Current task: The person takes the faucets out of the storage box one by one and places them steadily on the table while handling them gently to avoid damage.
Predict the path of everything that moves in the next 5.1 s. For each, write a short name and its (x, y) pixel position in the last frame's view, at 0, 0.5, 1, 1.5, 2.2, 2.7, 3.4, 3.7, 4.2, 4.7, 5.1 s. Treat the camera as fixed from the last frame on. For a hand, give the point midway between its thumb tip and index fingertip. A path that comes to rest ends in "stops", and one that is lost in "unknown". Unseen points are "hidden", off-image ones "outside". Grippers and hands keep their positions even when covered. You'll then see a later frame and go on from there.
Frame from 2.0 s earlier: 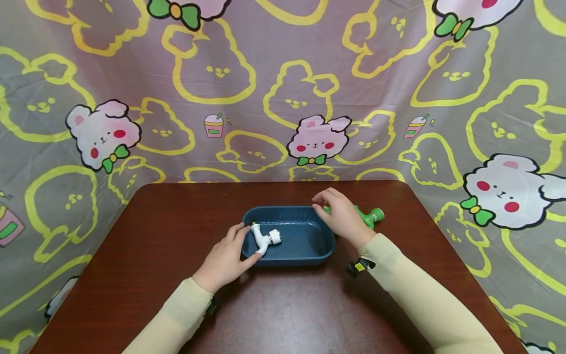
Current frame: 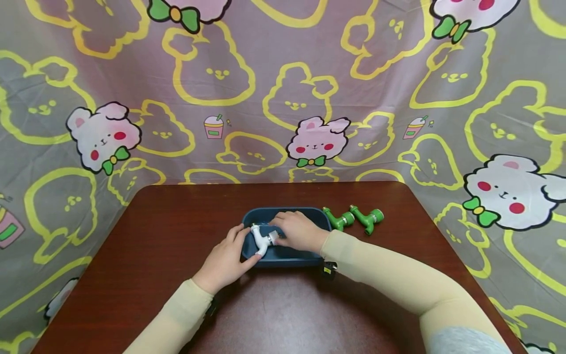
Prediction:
white plastic faucet: (264, 241) (263, 240) (263, 241) (264, 240) (265, 237) (267, 234) (276, 225) (281, 221) (292, 216) (302, 212) (317, 211)
right hand: (271, 236) (270, 240) (270, 240) (270, 240) (269, 235) (269, 232) (281, 223) (287, 219) (298, 214) (311, 210) (327, 209)

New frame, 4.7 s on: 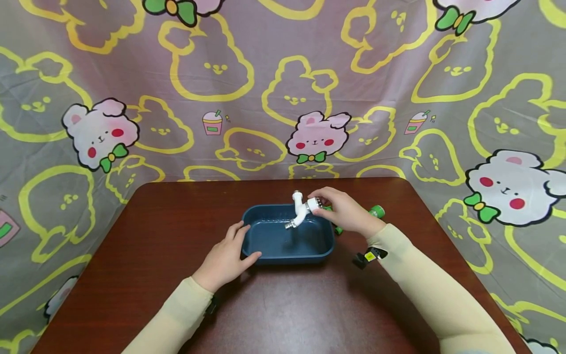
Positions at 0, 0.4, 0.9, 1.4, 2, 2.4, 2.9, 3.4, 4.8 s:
white plastic faucet: (302, 209) (317, 208) (334, 210) (345, 212) (355, 220) (357, 228) (357, 235) (355, 238) (356, 244)
right hand: (311, 207) (327, 205) (345, 209) (357, 212) (366, 220) (368, 227) (367, 232) (365, 236) (368, 249)

